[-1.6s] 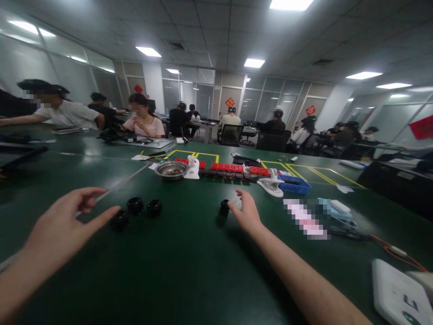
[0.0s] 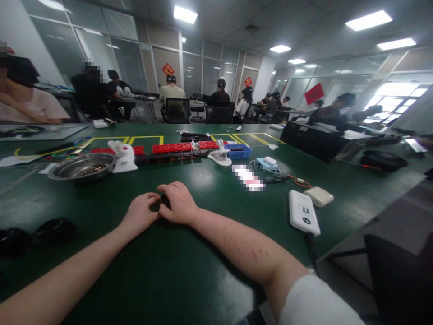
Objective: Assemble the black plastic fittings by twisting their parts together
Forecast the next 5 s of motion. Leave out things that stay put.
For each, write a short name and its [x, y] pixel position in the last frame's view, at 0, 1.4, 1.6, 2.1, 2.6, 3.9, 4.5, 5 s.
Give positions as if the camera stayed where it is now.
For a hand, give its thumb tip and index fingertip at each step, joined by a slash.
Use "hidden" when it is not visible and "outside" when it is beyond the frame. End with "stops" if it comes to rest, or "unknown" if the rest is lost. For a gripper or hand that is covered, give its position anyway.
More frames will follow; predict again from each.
right hand: [161, 204]/[157, 190] [165, 203]/[159, 190] [161, 201]/[163, 186] [160, 201]/[163, 186] [161, 200]/[163, 184] [164, 203]/[160, 186] [161, 202]/[164, 185] [161, 201]/[165, 184]

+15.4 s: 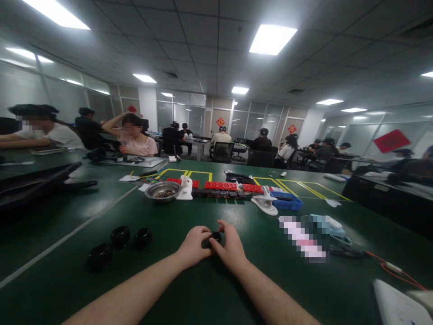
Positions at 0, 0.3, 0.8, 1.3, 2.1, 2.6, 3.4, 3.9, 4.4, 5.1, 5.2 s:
right hand: [215, 240]/[217, 223] [217, 241]/[214, 227] [219, 240]/[216, 226] [217, 237]/[216, 225] [217, 237]/[218, 224] [214, 239]/[218, 223] [214, 241]/[216, 227] [214, 242]/[216, 227] [274, 221]/[290, 215] [213, 243]/[212, 225] [214, 242]/[218, 220]

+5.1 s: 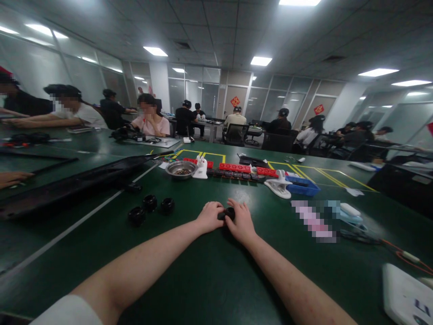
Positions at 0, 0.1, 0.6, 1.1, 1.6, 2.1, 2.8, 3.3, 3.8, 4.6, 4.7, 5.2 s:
right hand: [228, 216]/[227, 201] [228, 215]/[232, 197] [230, 213]/[235, 197] [230, 213]/[235, 197] [229, 213]/[235, 198] [230, 211]/[236, 198] [231, 214]/[232, 201] stops

